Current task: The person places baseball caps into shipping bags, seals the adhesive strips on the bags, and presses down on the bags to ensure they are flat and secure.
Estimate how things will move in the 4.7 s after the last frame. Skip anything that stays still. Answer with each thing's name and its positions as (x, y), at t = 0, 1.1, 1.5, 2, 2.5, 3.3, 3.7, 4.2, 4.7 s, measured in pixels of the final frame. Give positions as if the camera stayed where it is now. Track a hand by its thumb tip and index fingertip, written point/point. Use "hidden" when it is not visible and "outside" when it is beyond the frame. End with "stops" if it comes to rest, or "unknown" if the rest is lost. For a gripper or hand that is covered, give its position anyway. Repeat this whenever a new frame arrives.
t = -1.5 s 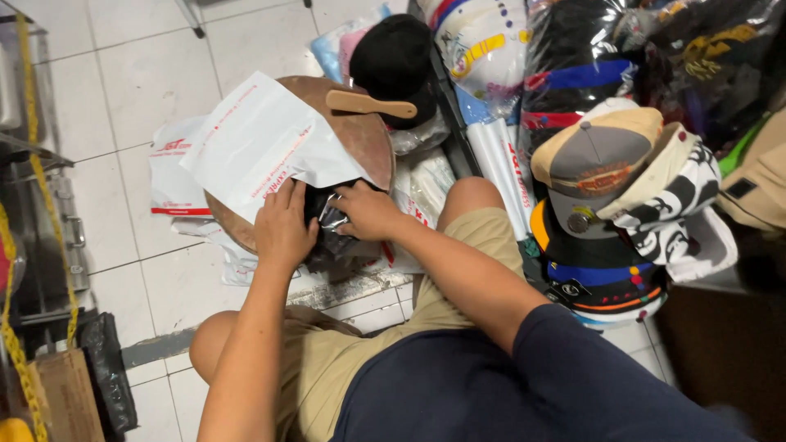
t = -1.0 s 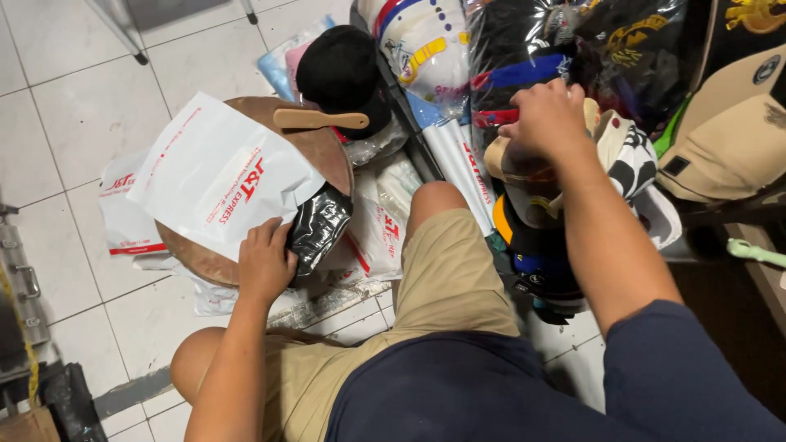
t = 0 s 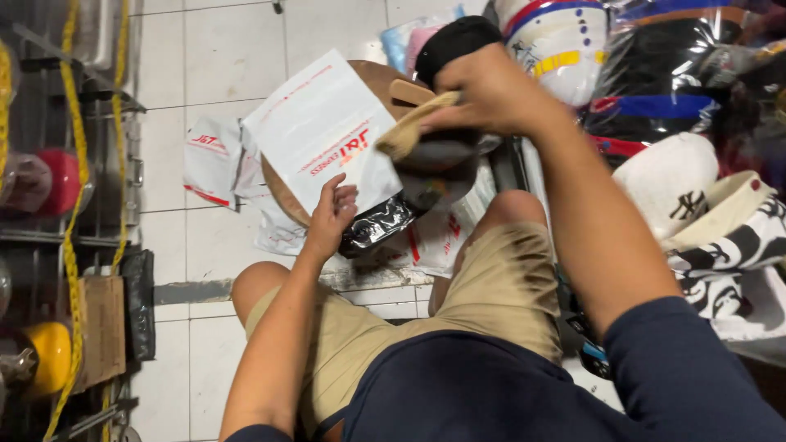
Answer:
white J&T Express shipping bag: (332, 145) (310, 140) (323, 135) (316, 137) (328, 150) (348, 137) (357, 153) (330, 158) (332, 165)
gray and tan baseball cap: (432, 147) (372, 148) (394, 235) (379, 185) hidden hidden hidden hidden hidden
left hand: (351, 206)/(342, 176) (338, 222)/(331, 187) (327, 196)/(333, 185) (329, 199)/(335, 182) (379, 217)/(374, 198) (379, 211)/(361, 175) (344, 244)/(339, 233) (319, 243)/(305, 230) (297, 205)/(285, 201)
right hand: (427, 127)/(449, 105) (422, 150)/(428, 159) (428, 184)/(427, 180) (423, 164)/(421, 174) (384, 181)/(389, 179) (381, 199)/(386, 167) (343, 200)/(353, 170) (363, 244)/(364, 246) (382, 182)/(391, 185)

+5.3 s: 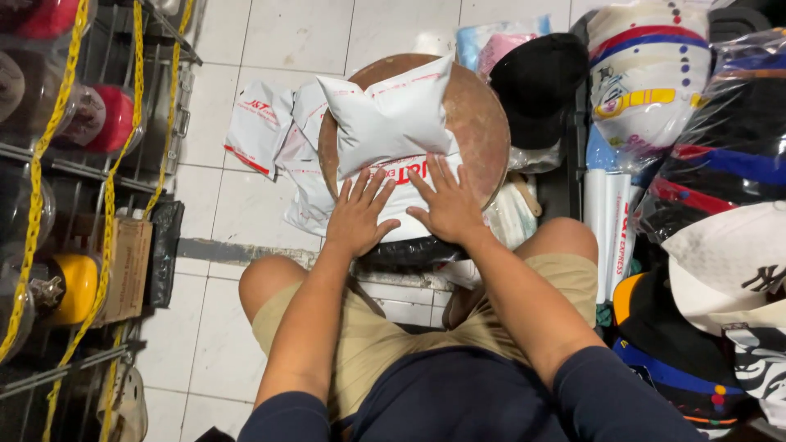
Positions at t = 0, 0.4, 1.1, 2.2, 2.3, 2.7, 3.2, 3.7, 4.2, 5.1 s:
clear adhesive liner strip: hidden hidden hidden (406, 236) (406, 236) (389, 221) hidden hidden hidden hidden
left hand: (402, 221)/(394, 180) (404, 209)/(392, 175) (354, 213)/(319, 204) (347, 215)/(321, 190) (347, 214)/(321, 190) (343, 213)/(314, 189) (333, 210)/(314, 205) (350, 210)/(354, 207) (340, 214)/(344, 211) (352, 199)/(351, 203)
right hand: (409, 208)/(412, 172) (406, 216)/(410, 179) (451, 195)/(461, 173) (352, 242)/(352, 234) (352, 242)/(353, 234) (420, 224)/(422, 212) (760, 130)/(740, 149) (474, 209)/(469, 187) (467, 216)/(461, 193) (469, 191)/(469, 194)

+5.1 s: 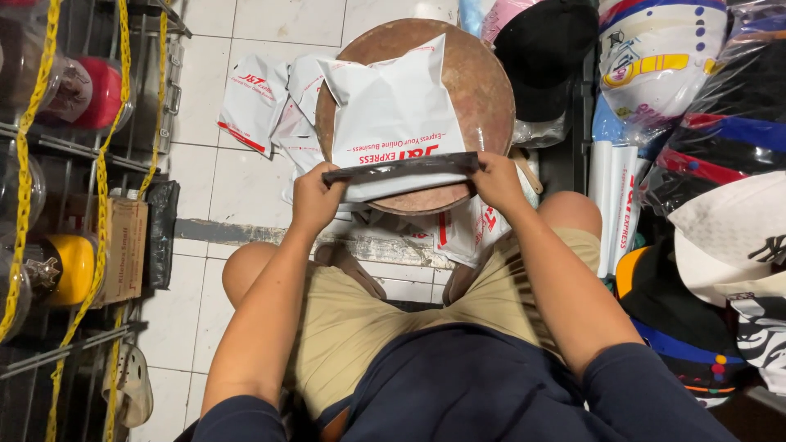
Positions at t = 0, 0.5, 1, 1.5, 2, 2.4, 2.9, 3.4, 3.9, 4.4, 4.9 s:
white J&T Express shipping bag: (393, 125) (392, 129) (388, 131) (383, 124) (393, 119) (393, 116) (389, 113) (392, 112) (411, 135) (268, 114) (302, 37)
left hand: (341, 178)/(341, 182) (339, 171)/(334, 176) (373, 186)/(367, 176) (390, 189)/(372, 145) (382, 175)/(355, 142) (436, 204)/(398, 135) (473, 171)/(478, 171) (396, 172)/(403, 149) (424, 199)/(424, 179) (242, 157)/(238, 135) (315, 88)/(278, 41)
right hand: (462, 166)/(462, 170) (460, 152)/(466, 153) (440, 168)/(449, 173) (442, 145)/(451, 123) (438, 156)/(452, 131) (445, 131)/(446, 130) (463, 190)/(470, 161) (534, 183)/(553, 153) (467, 151)/(465, 142) (418, 183)/(416, 168) (484, 226)/(477, 213)

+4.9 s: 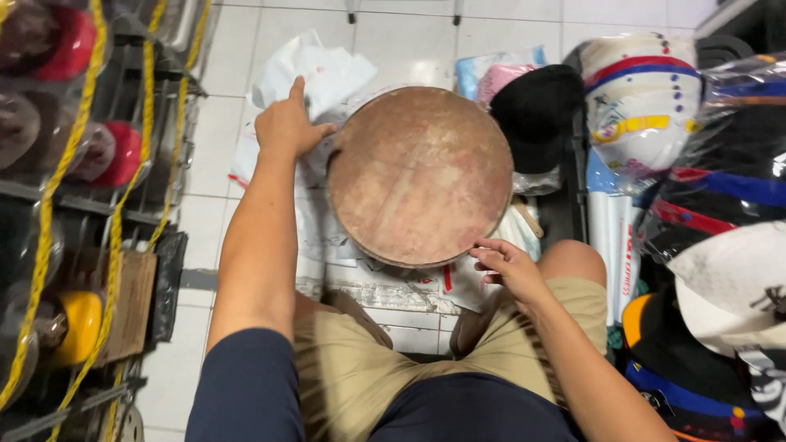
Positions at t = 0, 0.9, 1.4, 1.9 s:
white J&T Express shipping bag: (313, 76) (377, 67) stops
left hand: (323, 122)/(290, 78) (440, 229)/(408, 166) (436, 231)/(405, 166) (434, 231)/(402, 167)
right hand: (483, 256)/(475, 244) (636, 246)/(638, 235) (607, 251)/(607, 251) (611, 254)/(611, 248)

